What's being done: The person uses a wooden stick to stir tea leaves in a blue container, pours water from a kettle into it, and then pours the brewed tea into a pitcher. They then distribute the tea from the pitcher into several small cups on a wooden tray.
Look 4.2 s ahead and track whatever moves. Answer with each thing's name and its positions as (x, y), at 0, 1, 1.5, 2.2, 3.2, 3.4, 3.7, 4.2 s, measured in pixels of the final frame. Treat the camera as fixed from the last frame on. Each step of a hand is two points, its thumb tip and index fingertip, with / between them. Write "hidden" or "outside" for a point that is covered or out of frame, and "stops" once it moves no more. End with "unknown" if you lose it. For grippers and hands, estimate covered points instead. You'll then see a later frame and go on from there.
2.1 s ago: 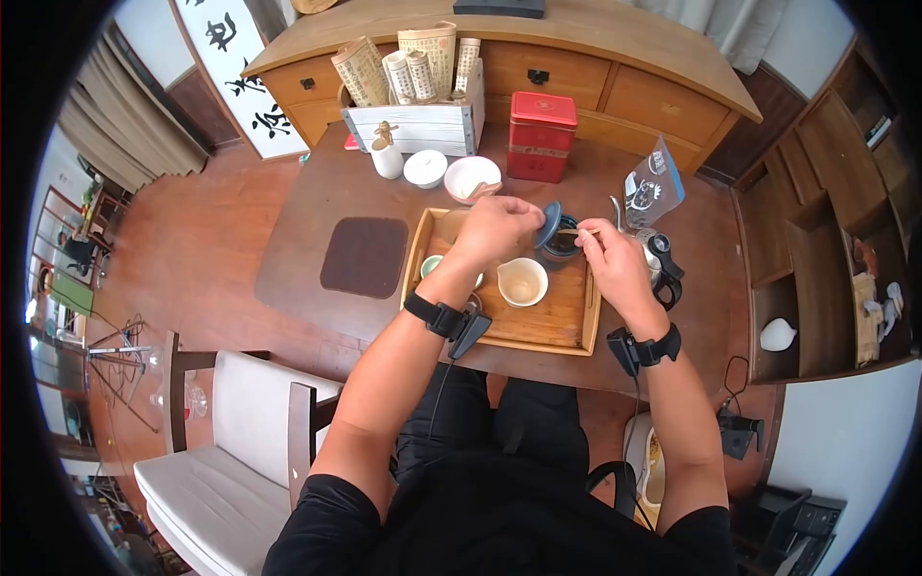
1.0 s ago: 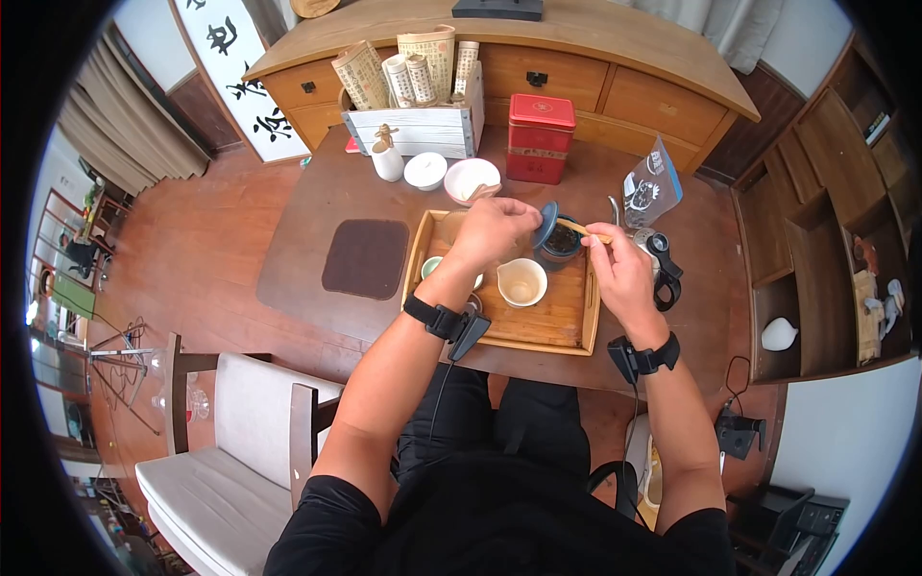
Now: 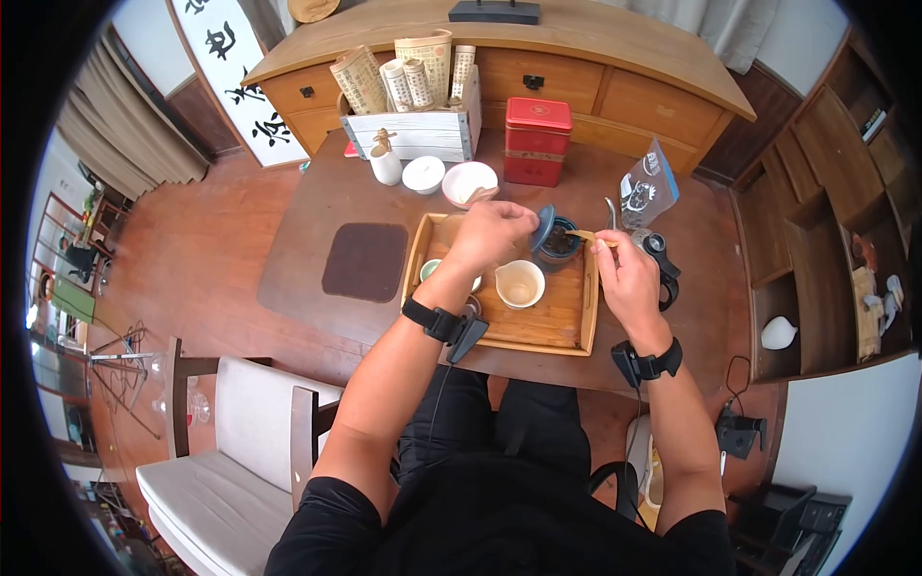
right hand: (599, 246)/(600, 236) (600, 243)/(601, 236) (578, 240)/(580, 235) (579, 240)/(581, 237) (591, 236)/(592, 232) (608, 229)/(607, 226) (601, 238)/(600, 237) (585, 232)/(586, 228)

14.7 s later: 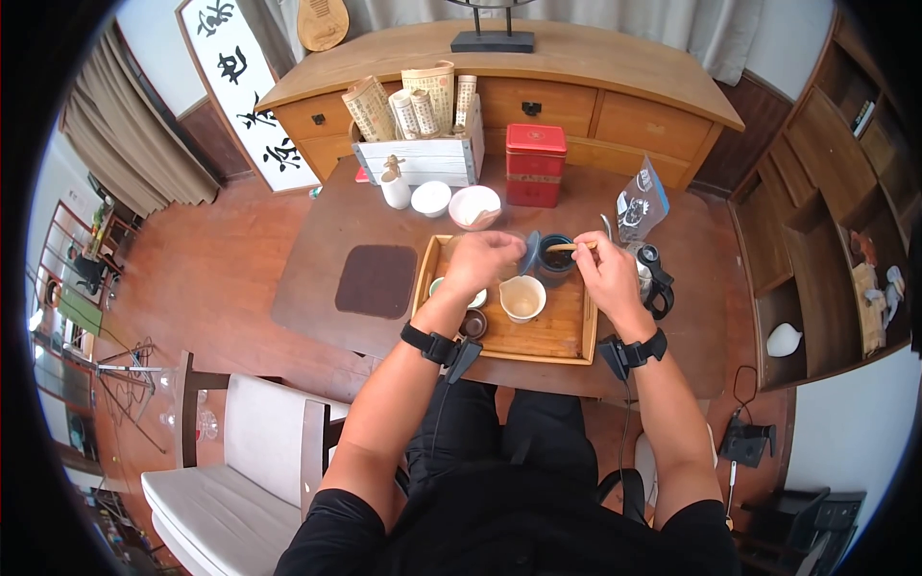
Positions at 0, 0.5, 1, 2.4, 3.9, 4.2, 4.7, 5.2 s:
blue lid with red knob: (530, 252) (533, 253) (531, 254) (560, 246) stops
wooden stirring stick: (572, 246) (568, 249) (578, 246) (616, 287) (616, 317) (606, 324) (368, 161) (388, 165)
left hand: (521, 248)/(519, 249) (524, 248)/(522, 249) (521, 249)/(520, 250) (549, 247)/(546, 235) (608, 316)/(613, 296) (587, 328)/(589, 314) (362, 158)/(357, 157) (381, 172)/(365, 156)
right hand: (577, 248)/(579, 242) (575, 249)/(575, 244) (587, 246)/(587, 244) (639, 300)/(634, 291) (631, 319)/(624, 314) (596, 322)/(599, 310) (624, 343)/(629, 324) (633, 344)/(637, 332)

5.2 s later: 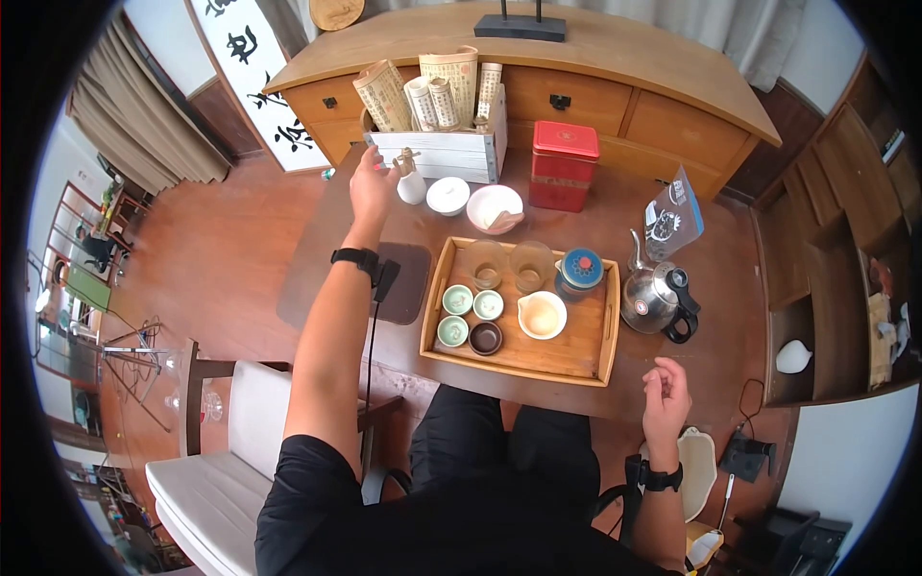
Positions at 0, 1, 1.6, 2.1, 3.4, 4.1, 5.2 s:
left hand: (394, 168)/(377, 149) (506, 333)/(506, 317) (548, 341)/(533, 288) (550, 342)/(537, 292) (510, 333)/(497, 309) (489, 357)/(475, 323) (414, 323)/(406, 346)
right hand: (652, 374)/(657, 361) (701, 294)/(679, 312) (704, 296)/(682, 309) (705, 298)/(682, 315) (704, 301)/(681, 314) (707, 300)/(683, 308) (621, 290)/(630, 274)

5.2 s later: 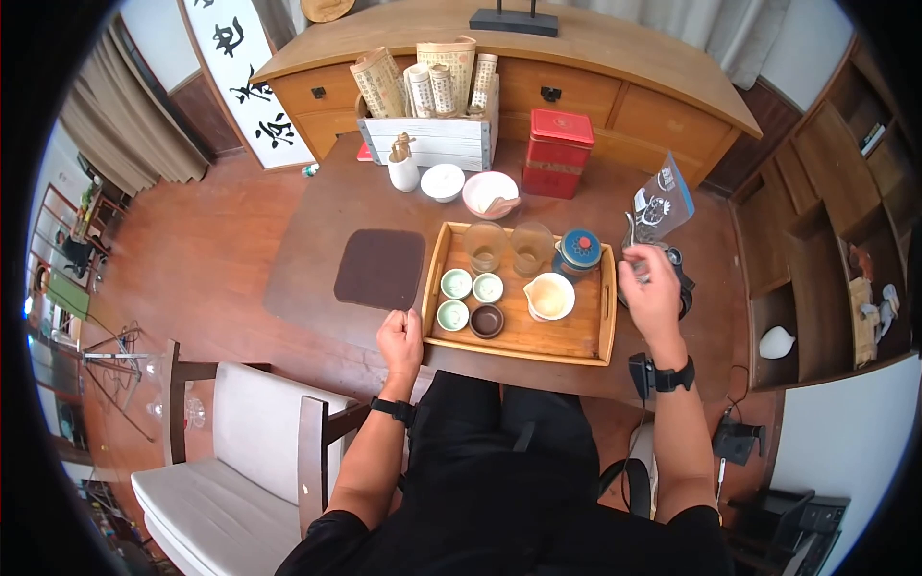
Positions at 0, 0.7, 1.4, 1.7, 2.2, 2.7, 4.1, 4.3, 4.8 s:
blue lid with red knob: (581, 248) (578, 245) (597, 233) (592, 236) (589, 233) (590, 235) (591, 249) (594, 245) (586, 229)
left hand: (412, 309)/(403, 333) (413, 310)/(405, 332) (414, 311)/(406, 332) (413, 311)/(405, 333) (413, 311)/(406, 333) (415, 311)/(408, 332) (591, 252)/(581, 241) (593, 252)/(585, 241) (582, 220)/(574, 222)
right hand: (623, 265)/(631, 250) (572, 266)/(584, 224) (586, 251)/(603, 215) (582, 253)/(601, 215) (578, 249)/(599, 213) (578, 252)/(601, 219) (694, 276)/(681, 296) (686, 282)/(672, 298) (668, 292)/(666, 296)

